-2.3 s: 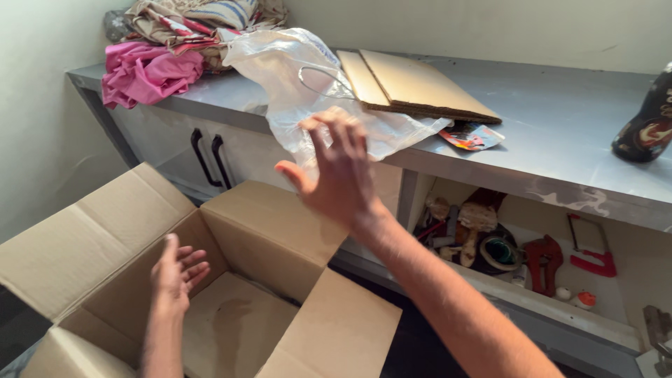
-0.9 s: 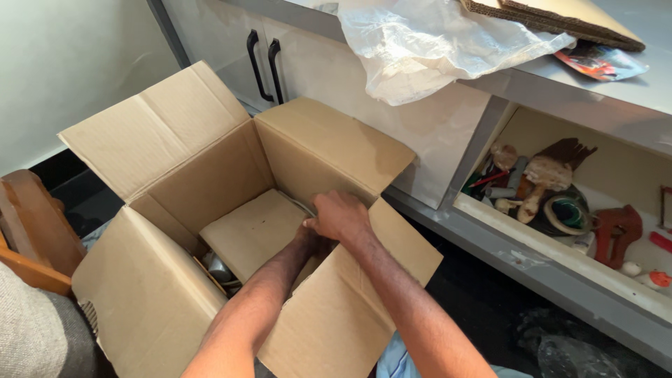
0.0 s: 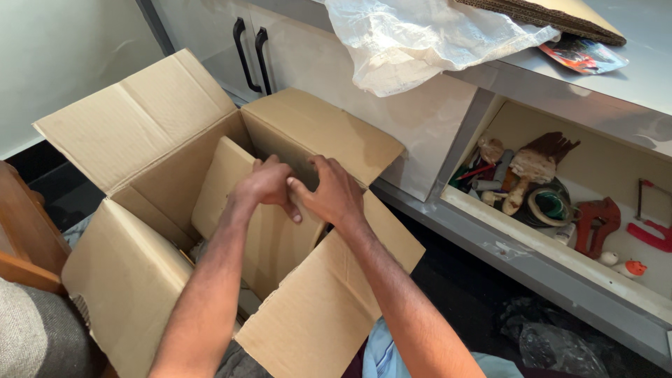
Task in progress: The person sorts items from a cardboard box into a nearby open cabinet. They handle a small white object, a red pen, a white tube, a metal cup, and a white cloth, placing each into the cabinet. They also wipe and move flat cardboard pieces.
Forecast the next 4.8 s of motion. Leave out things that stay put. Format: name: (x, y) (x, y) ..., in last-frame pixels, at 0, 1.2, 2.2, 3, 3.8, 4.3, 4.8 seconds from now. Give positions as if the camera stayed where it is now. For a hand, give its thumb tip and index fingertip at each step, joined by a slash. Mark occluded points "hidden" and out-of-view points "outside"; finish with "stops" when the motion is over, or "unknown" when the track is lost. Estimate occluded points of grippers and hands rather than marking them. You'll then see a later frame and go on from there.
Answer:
folded flat cardboard piece: (257, 223) (252, 187) (202, 114) (323, 175) (316, 176) stops
left hand: (296, 224)/(288, 196) (176, 133)/(126, 155) (128, 121)/(137, 103) (259, 132)/(265, 131) (244, 129)/(257, 133) (231, 126)/(252, 129) (231, 128)/(251, 132)
right hand: (293, 185)/(311, 162) (326, 165)/(322, 172) (321, 162)/(339, 140) (299, 211)/(333, 164) (311, 157)/(332, 134) (298, 130)/(305, 120) (334, 111)/(331, 115)

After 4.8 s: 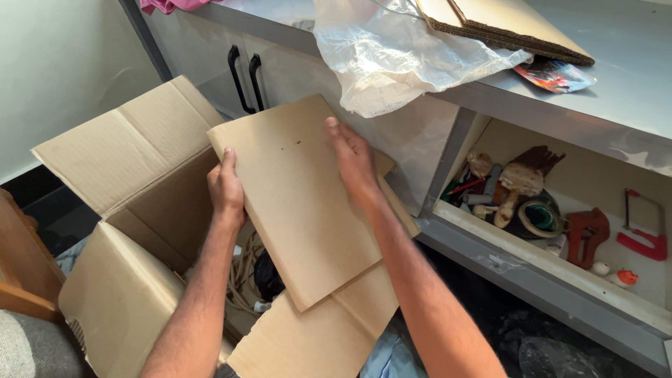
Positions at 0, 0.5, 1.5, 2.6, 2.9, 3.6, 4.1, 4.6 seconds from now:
folded flat cardboard piece: (308, 197) (309, 191) (322, 242) (315, 214) (313, 209) (325, 203) (326, 209) (325, 210)
left hand: (227, 149)/(247, 152) (228, 154)/(245, 161) (256, 162)/(269, 170) (231, 157)/(253, 159) (226, 156)/(244, 162) (187, 152)/(241, 148) (245, 161)/(247, 159) (244, 159)/(245, 157)
right hand: (325, 133)/(324, 136) (323, 248)/(312, 218) (272, 230)/(282, 181) (370, 193)/(357, 198) (353, 202)/(343, 184) (333, 260)/(315, 204) (306, 185)/(343, 149) (307, 163)/(332, 137)

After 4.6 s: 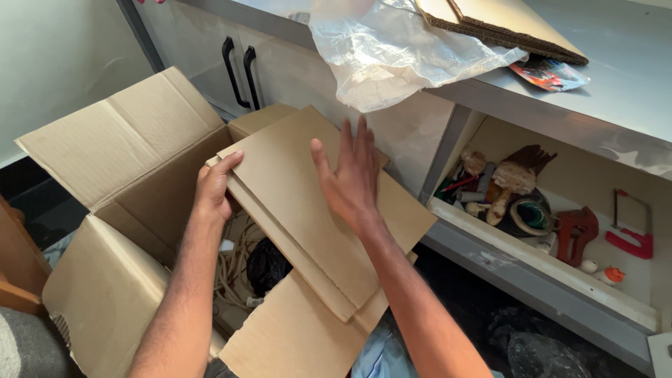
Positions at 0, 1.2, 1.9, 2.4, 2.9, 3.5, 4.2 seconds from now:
folded flat cardboard piece: (320, 208) (326, 201) (299, 191) (301, 94) outside (484, 15) (484, 15)
left hand: (238, 155)/(240, 153) (244, 157)/(247, 157) (172, 162)/(194, 148) (152, 172)/(198, 157) (165, 164)/(215, 159) (230, 156)/(238, 176) (240, 156)/(231, 167)
right hand: (302, 160)/(328, 134) (358, 210)/(382, 181) (382, 205)/(377, 201) (427, 136)/(403, 128) outside/(517, 7) (300, 204)/(306, 191) (300, 215)/(326, 211)

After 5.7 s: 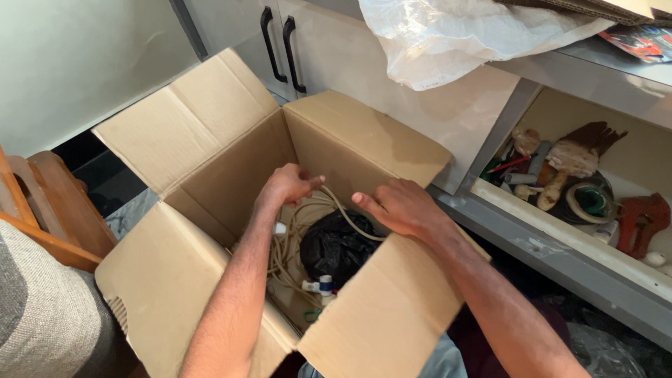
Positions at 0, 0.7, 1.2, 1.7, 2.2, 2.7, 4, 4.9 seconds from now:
metal cup with long hooked handle: hidden (255, 243) (252, 243) (275, 226) (306, 202) (308, 189) (284, 171) (281, 158)
white cloth strip: hidden hidden hidden hidden hidden (311, 172) (297, 167) (309, 157)
left hand: (322, 178)/(308, 186) (317, 220)/(308, 216) (291, 244)/(278, 237) (295, 219)/(290, 205) (303, 188)/(302, 181) (320, 192)/(304, 169) (271, 140)/(288, 147) (248, 130)/(280, 140)
right hand: (354, 200)/(392, 217) (315, 218)/(324, 198) (330, 218)/(335, 202) (326, 213)/(332, 197) (300, 169)/(310, 167) (312, 151)/(318, 137) (298, 184)/(310, 179) (309, 169)/(321, 171)

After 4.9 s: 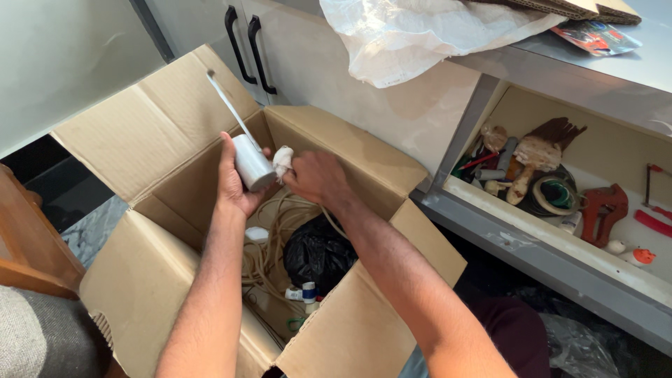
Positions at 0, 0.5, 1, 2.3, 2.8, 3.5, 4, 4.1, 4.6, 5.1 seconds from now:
metal cup with long hooked handle: (253, 163) (257, 160) (250, 155) (273, 157) (278, 155) (323, 162) (428, 188) (449, 196) (547, 232) (599, 226)
white cloth strip: (282, 161) (277, 156) (281, 140) (304, 219) stops
left hand: (218, 135)/(253, 144) (225, 134)/(260, 140) (270, 152)/(245, 141) (273, 148)/(276, 144) (296, 158)/(285, 149) (332, 175)/(326, 156) (447, 210)/(436, 175) (474, 223)/(461, 184) (565, 256)/(540, 220) (546, 281)/(535, 228)
right hand: (284, 173)/(297, 174) (281, 176)/(280, 146) (291, 148)/(289, 128) (274, 182)/(286, 143) (284, 179)/(290, 129) (335, 192)/(339, 135) (436, 222)/(455, 162) (454, 230)/(477, 172) (534, 248)/(579, 208) (586, 232)/(634, 215)

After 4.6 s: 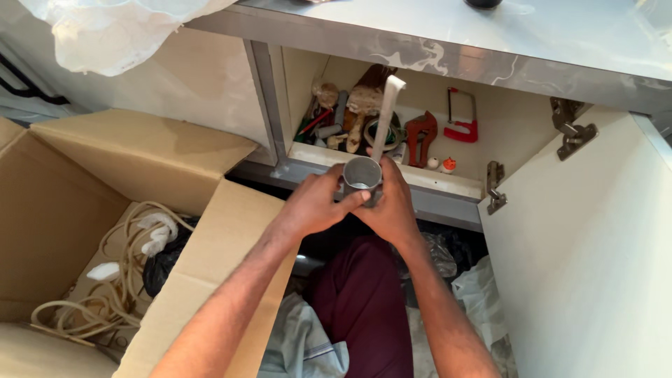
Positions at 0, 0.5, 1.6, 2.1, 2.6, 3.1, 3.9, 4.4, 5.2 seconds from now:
metal cup with long hooked handle: (362, 180) (417, 160) (445, 143) stops
white cloth strip: (156, 232) (156, 232) (156, 232) (156, 232) (156, 232) (156, 232) (156, 232) (156, 232) (144, 238)
left hand: (365, 197)/(349, 171) (376, 221)/(363, 179) (376, 218)/(365, 176) (376, 208)/(369, 164) (372, 207)/(364, 164) (358, 192)/(348, 155) (158, 187)/(150, 179) (151, 253)/(145, 235) (140, 243)/(142, 239)
right hand: (346, 197)/(368, 152) (404, 169)/(432, 144) (434, 149)/(464, 136) (431, 152)/(462, 138) (433, 159)/(475, 145) (422, 157)/(451, 149) (141, 184)/(159, 179) (109, 232)/(104, 226) (144, 223)/(141, 216)

